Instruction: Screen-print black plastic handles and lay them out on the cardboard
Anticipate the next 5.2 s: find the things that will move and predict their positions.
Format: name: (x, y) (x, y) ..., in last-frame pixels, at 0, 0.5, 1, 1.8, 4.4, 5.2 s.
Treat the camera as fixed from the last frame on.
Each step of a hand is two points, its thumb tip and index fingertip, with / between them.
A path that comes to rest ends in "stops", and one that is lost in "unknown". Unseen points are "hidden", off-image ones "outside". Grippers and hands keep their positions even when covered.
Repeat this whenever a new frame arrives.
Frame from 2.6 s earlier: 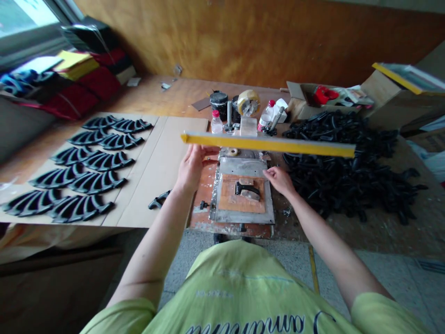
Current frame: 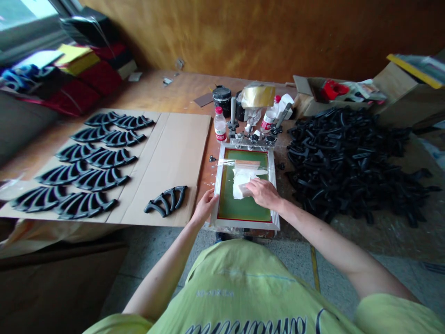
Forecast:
yellow-edged printing screen: (245, 186) (245, 186) (261, 159) (275, 126) stops
small ink-covered squeegee: (247, 188) (249, 191) (251, 131) (251, 131) (251, 131) hidden
black plastic handle: hidden hidden (252, 191) (232, 190) (240, 194) (229, 217)
left hand: (219, 195)/(218, 191) (219, 195)/(218, 193) (196, 145)/(213, 149) (242, 194)/(241, 201) (237, 203)/(232, 208) (234, 218)/(226, 221)

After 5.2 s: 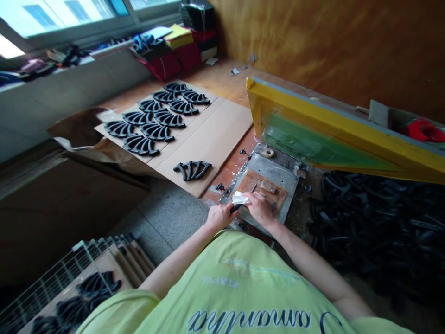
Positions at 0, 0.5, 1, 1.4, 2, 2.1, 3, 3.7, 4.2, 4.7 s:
white tissue: (241, 198) (235, 190) (239, 195) (250, 184) (244, 194) (243, 193) (255, 181) (259, 181) (276, 191) (284, 199)
black plastic handle: (235, 207) (237, 204) (237, 206) (236, 205) (240, 208) (242, 208) (248, 205) (255, 210) (256, 209) (251, 204)
left hand: (238, 211)/(230, 210) (238, 211)/(231, 210) (237, 211)/(231, 211) (238, 211)/(229, 214) (242, 212)/(233, 212) (243, 212)/(234, 213) (249, 211)/(237, 213) (255, 215)/(240, 215) (256, 215)/(243, 214) (252, 210)/(240, 210)
right hand: (246, 201)/(242, 199) (240, 197)/(244, 196) (238, 197)/(242, 197) (251, 186)/(251, 188) (244, 201)/(249, 197) (244, 199)/(250, 195) (255, 187)/(262, 188) (261, 188)/(266, 191) (282, 187)/(287, 188) (286, 191)/(286, 187)

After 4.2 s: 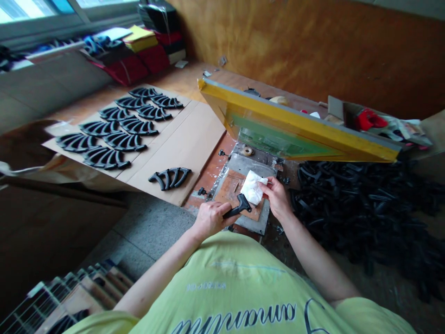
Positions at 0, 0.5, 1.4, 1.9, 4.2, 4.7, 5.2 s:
white tissue: (254, 187) (260, 194) (253, 195) (277, 183) hidden hidden hidden
black plastic handle: (236, 208) (233, 204) (238, 208) (247, 209) hidden hidden hidden
black plastic handle: hidden hidden hidden hidden hidden (297, 192) (249, 189)
left hand: (238, 214)/(225, 216) (233, 209)/(222, 211) (237, 213)/(226, 214) (248, 214)/(235, 215) unknown
right hand: (258, 183)/(263, 183) (260, 186)/(262, 183) (251, 188)/(256, 190) (278, 182)/(280, 185) (297, 195)/(298, 184) (293, 194)/(292, 185) (250, 194)/(243, 191)

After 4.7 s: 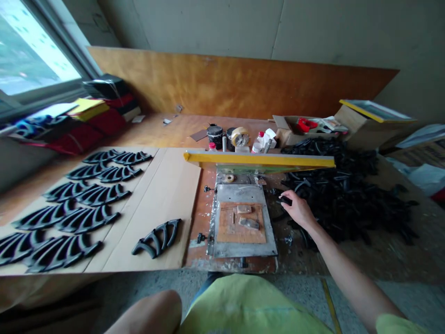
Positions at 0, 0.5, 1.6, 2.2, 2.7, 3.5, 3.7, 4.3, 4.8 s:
yellow-edged printing screen: (252, 164) (252, 164) (247, 220) (252, 165) stops
small ink-covered squeegee: hidden hidden (242, 185) (241, 221) (242, 218) hidden hidden hidden hidden
black plastic handle: (286, 200) (245, 215) hidden hidden hidden (241, 213) (222, 233) (137, 267) (137, 252)
right hand: (284, 203)/(280, 195) (249, 219)/(242, 219) unknown

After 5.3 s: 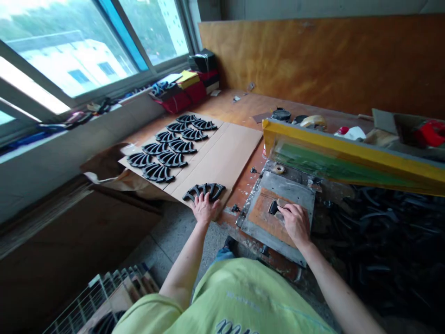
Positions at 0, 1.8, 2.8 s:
yellow-edged printing screen: (334, 160) (334, 160) (323, 188)
black plastic handle: (197, 192) (220, 126) (220, 126)
black plastic handle: (191, 196) (216, 126) (216, 126)
black plastic handle: (280, 210) (271, 195) (283, 211)
fan of black plastic handles: (213, 191) (230, 126) (230, 126)
left hand: (218, 201)/(209, 194) (228, 140)/(226, 134) (256, 152)/(263, 163)
right hand: (284, 213)/(277, 208) (285, 215)/(281, 212) (294, 224)/(289, 218)

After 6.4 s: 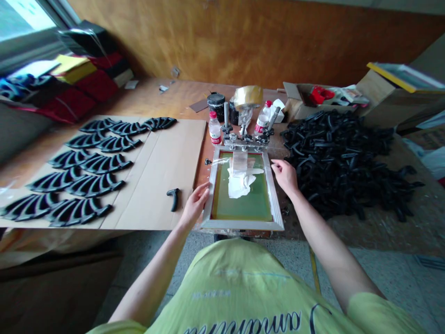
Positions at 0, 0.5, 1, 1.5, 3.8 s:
yellow-edged printing screen: (243, 187) (240, 186) (240, 186) (253, 147) (245, 183)
small ink-covered squeegee: (240, 163) (241, 194) (242, 190) (243, 129) (243, 129)
right hand: (268, 167)/(267, 161) (247, 192)/(242, 194) (242, 192)/(238, 189) (266, 163)/(267, 166) (272, 173)/(269, 168)

